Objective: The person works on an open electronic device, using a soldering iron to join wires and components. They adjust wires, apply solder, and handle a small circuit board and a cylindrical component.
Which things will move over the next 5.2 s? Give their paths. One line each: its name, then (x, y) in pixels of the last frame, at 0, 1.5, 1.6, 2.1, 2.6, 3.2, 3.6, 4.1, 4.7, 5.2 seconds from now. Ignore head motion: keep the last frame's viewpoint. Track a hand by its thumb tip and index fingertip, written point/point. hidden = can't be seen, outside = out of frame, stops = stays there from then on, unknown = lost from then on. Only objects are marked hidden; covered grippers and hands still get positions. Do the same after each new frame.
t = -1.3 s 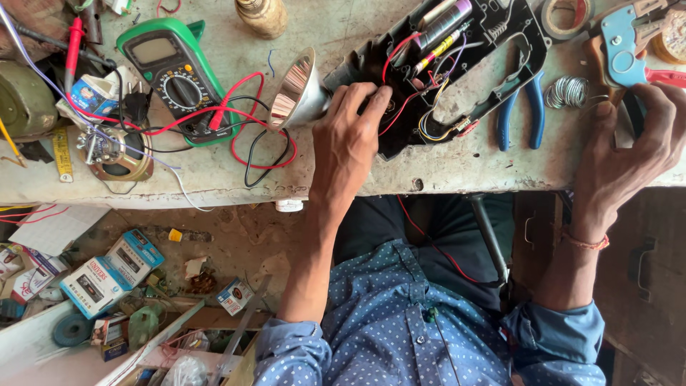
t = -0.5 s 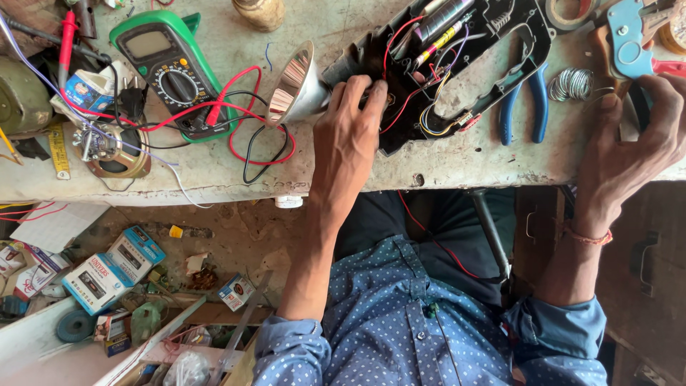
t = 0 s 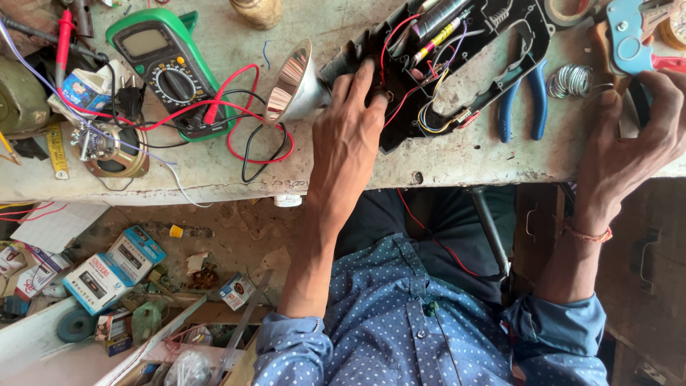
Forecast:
open black torch casing: (445, 66) (569, 106) (569, 103) (518, 124) stops
left hand: (377, 110)/(377, 99) (449, 144)/(464, 118) (455, 142)/(465, 120) (445, 160)/(449, 130) (461, 164)/(452, 153) (421, 146)/(422, 135) (414, 145)/(424, 130) (426, 144)/(426, 123) (442, 148)/(436, 126) (450, 154)/(450, 131)
right hand: (607, 113)/(630, 95) outside outside outside outside (653, 156)/(681, 135) (645, 153)/(672, 133) (652, 157)/(680, 143) (666, 156)/outside (603, 157)/(622, 140)

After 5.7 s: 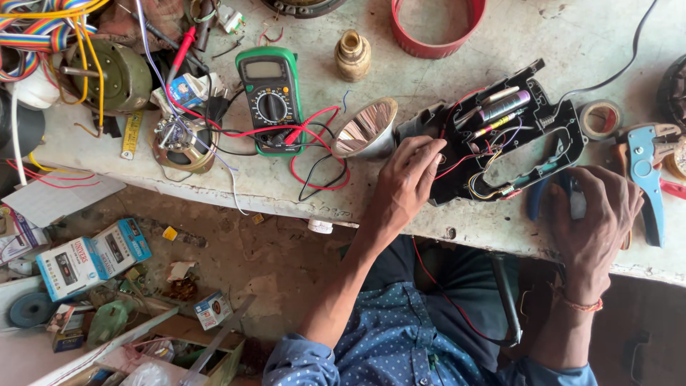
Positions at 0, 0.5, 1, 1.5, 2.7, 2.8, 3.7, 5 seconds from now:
open black torch casing: (495, 135) (495, 135) (495, 135) (495, 135) (495, 135) (495, 135) (501, 149) (507, 148)
left hand: (438, 158)/(442, 141) (439, 160)/(442, 144) (443, 170)/(439, 144) (403, 166)/(408, 150) unknown
right hand: (558, 191)/(571, 182) (557, 194)/(571, 185) (555, 196)/(570, 185) (554, 194)/(568, 183) (553, 195)/(570, 184) (560, 189)/(577, 179) (539, 124)/(548, 112) (537, 121)/(541, 118)

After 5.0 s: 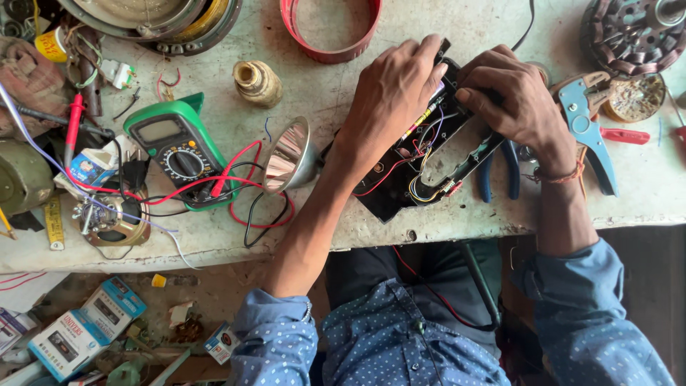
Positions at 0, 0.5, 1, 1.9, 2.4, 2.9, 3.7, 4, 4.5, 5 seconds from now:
thin red wire: (384, 178) hidden hidden hidden (426, 155) (428, 151) (418, 142) stops
left hand: (447, 61)/(434, 43) (426, 122)/(420, 112) (443, 157)/(417, 138) (437, 155)/(415, 135) (421, 149)/(417, 142) (419, 158)/(424, 148) (421, 141)/(411, 139) (417, 140)/(411, 136) stops
right hand: (458, 95)/(463, 89) (495, 92)/(492, 83) (455, 128)/(465, 97) (449, 132)/(489, 106) (446, 130)/(464, 109) (445, 126)/(464, 110) (469, 114)/(486, 95) (481, 106)/(498, 94) (493, 137)/(507, 134) (498, 225)/(507, 219)

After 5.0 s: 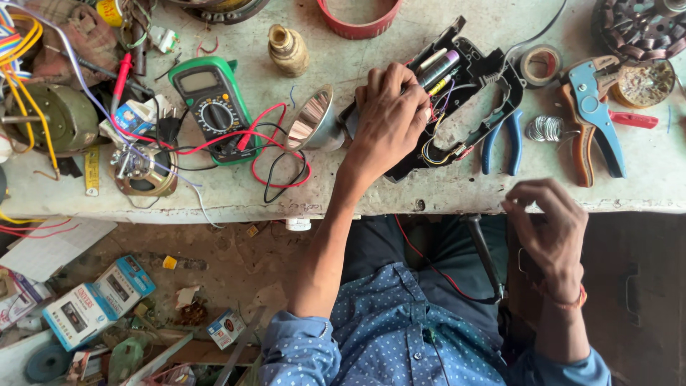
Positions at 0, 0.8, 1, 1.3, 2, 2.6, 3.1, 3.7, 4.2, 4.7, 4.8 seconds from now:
black-handled soldering iron: (486, 256) (486, 263) (534, 288) (674, 212) (672, 138) (533, 199) (521, 195) (486, 218) (486, 220) (489, 216) (493, 214)
right hand: (505, 201)/(513, 195) (469, 247)/(477, 230) (516, 284)/(531, 262) outside/(649, 231) (676, 161)/(654, 154) (538, 196)/(536, 184) (525, 191)/(524, 180) (476, 213)/(489, 200) (481, 214)/(491, 201) (483, 218)/(493, 199) (487, 215)/(495, 199)

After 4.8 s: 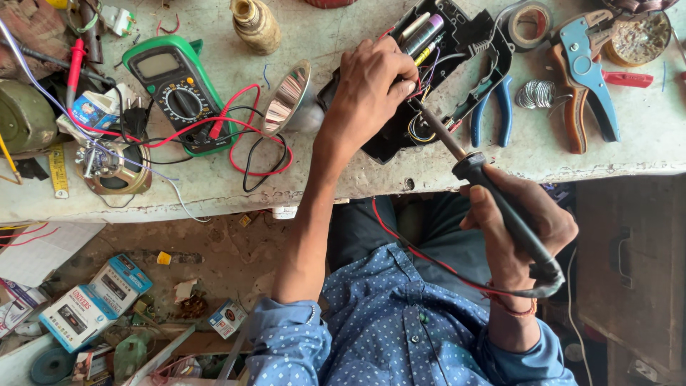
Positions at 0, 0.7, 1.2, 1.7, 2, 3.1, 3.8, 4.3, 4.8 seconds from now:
black-handled soldering iron: (486, 188) (474, 193) (471, 192) (458, 198) (455, 198) (521, 185) (609, 189) outside outside
thin red wire: (417, 87) (418, 86) (416, 86) (417, 85) (416, 86) (417, 89) (415, 90) (415, 87) (423, 100)
left hand: (416, 85)/(410, 74) (416, 81)/(405, 66) (415, 81)/(404, 66) (415, 80)/(404, 66) (414, 81)/(403, 67) (414, 86)/(406, 82) (409, 86)/(404, 83) (405, 86)/(402, 81) (393, 98)/(397, 91)
right hand: (479, 189)/(487, 172) (470, 190)/(479, 172) (466, 194)/(475, 174) (450, 201)/(461, 180) (447, 202)/(460, 180) (553, 193)/(528, 184) (637, 203)/(623, 189) outside outside

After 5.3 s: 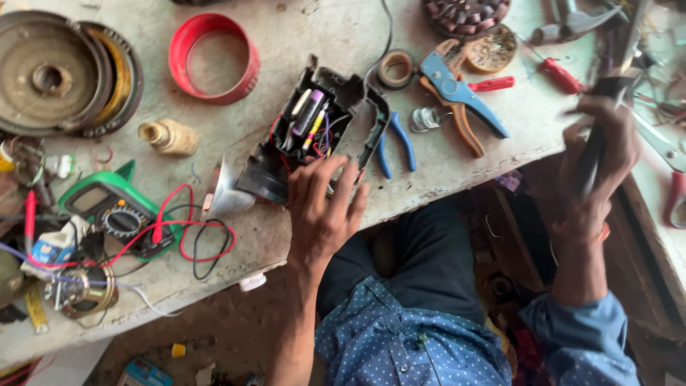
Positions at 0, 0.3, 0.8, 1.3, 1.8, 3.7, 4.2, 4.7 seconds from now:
black-handled soldering iron: (609, 107) (479, 195) (446, 272) (437, 266) (413, 250) (405, 250) stops
left hand: (356, 180)/(349, 164) (330, 168)/(325, 149) (302, 166)/(302, 150) (307, 164)/(306, 148) stops
right hand: (571, 126)/(585, 113) (481, 211)/(497, 184) (453, 269)/(454, 256) (440, 259)/(436, 252) (402, 240)/(393, 221) unknown

